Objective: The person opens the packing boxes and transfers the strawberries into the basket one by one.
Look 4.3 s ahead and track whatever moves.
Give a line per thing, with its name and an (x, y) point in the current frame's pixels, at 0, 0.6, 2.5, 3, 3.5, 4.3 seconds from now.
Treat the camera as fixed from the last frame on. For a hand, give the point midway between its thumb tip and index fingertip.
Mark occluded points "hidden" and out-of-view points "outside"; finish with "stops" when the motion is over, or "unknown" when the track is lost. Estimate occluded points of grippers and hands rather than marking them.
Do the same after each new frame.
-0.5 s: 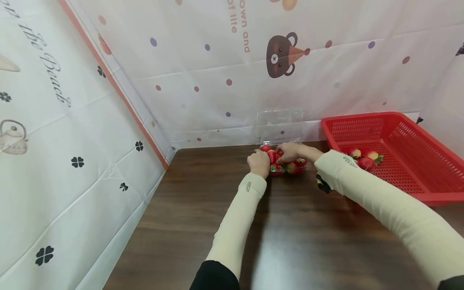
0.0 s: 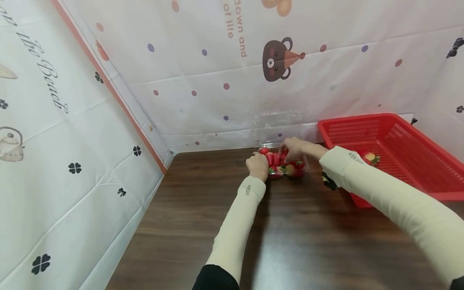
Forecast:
red strawberry: (283, 151) (325, 114) hidden hidden (374, 162) (374, 162)
right hand: (286, 159) (323, 121) unknown

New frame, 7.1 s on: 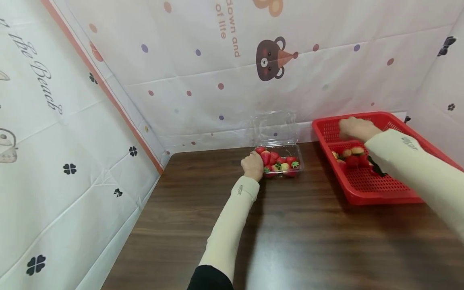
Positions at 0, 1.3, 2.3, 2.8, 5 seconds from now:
red and yellow strawberry: hidden (267, 152) (292, 123) (312, 108) (369, 149)

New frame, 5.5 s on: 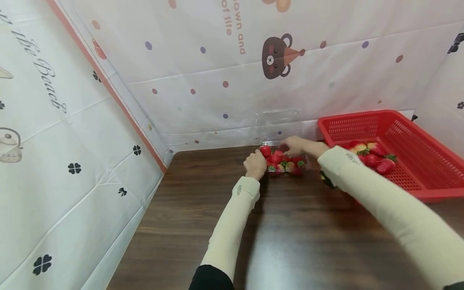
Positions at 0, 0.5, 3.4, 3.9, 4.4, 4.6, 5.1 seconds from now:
red strawberry: (275, 160) (276, 158) hidden (382, 154) stops
right hand: (283, 153) (275, 160) unknown

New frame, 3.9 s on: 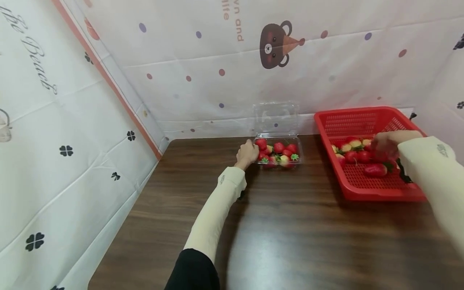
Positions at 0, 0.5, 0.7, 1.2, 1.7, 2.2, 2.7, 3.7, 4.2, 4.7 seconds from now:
red and yellow strawberry: (284, 160) (284, 160) (284, 160) (284, 160) (278, 158) (280, 133) (299, 100) hidden hidden hidden

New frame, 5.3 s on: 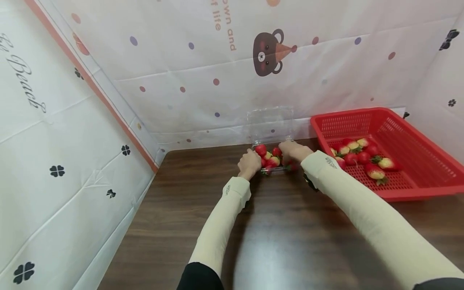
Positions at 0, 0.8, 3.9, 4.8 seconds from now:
right hand: (288, 161) (287, 163) (358, 130) (281, 165)

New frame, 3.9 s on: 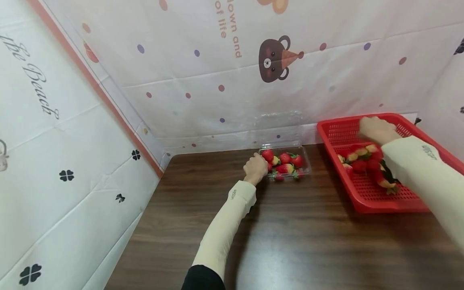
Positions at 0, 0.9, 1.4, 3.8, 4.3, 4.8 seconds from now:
red strawberry with pale shoulder: (286, 168) (280, 170) (282, 153) hidden (405, 170) (405, 170)
right hand: (367, 138) (287, 172) (284, 160) unknown

